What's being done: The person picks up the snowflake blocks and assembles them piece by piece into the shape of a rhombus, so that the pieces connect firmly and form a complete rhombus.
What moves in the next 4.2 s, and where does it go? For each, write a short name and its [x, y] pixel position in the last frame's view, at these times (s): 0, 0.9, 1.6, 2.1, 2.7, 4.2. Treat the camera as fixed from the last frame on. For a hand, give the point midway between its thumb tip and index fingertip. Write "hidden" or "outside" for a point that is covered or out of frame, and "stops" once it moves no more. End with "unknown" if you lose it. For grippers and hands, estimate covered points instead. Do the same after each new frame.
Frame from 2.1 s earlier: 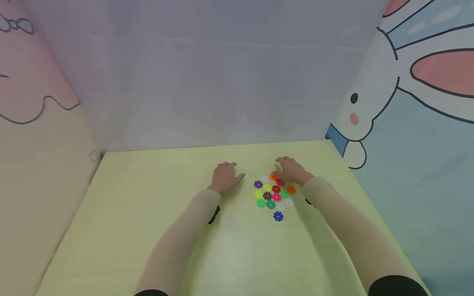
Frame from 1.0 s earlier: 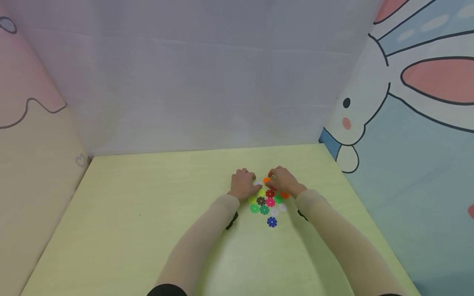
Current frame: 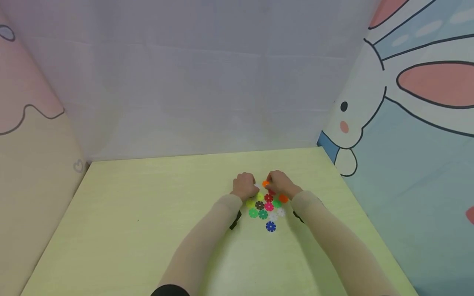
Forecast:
white snowflake block: [257, 186] [242, 182] [225, 186] [216, 189] [212, 193] [211, 197]
orange snowflake block: [265, 183] [264, 181] [253, 182] [243, 185] [231, 190] [218, 195]
left hand: [255, 186] [240, 179] [222, 184] [212, 188] [209, 191] [208, 195]
right hand: [266, 184] [264, 180] [253, 183] [243, 186] [230, 191] [216, 196]

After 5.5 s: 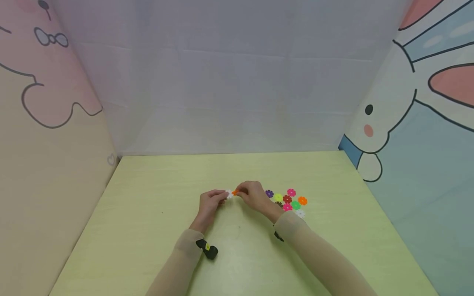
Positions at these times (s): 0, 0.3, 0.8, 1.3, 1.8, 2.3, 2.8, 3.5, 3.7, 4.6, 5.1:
right hand: [234, 193] [234, 193] [234, 192] [234, 192] [234, 191] [233, 192] [248, 191] [266, 193] [267, 194] [266, 191] [259, 190]

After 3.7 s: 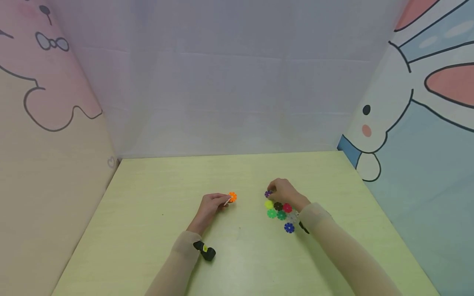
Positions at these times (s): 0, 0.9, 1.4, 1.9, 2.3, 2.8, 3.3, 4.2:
purple snowflake block: [268, 194] [268, 193] [261, 192] [249, 193] [242, 194] [240, 194] stops
right hand: [267, 194] [266, 192] [259, 190] [248, 191] [241, 192] [239, 193] stops

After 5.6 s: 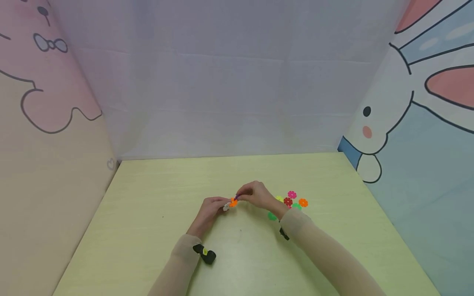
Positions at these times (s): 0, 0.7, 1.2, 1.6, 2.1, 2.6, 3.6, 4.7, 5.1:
right hand: [236, 198] [235, 198] [234, 198] [233, 198] [236, 197] [244, 196] [266, 194] [287, 193] [289, 195]

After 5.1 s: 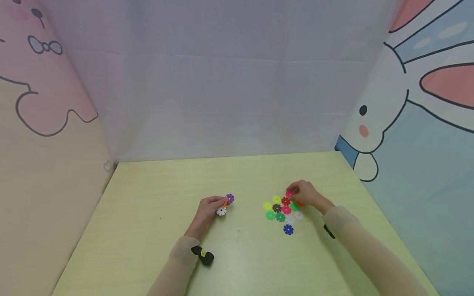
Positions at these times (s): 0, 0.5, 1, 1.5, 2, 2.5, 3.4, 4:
pink snowflake block: [290, 194] [290, 193] [290, 193] [290, 193] [289, 193] [282, 190] [262, 192] [253, 191]
right hand: [287, 194] [287, 194] [289, 194] [289, 194] [287, 192] [280, 189] [261, 190] [252, 190]

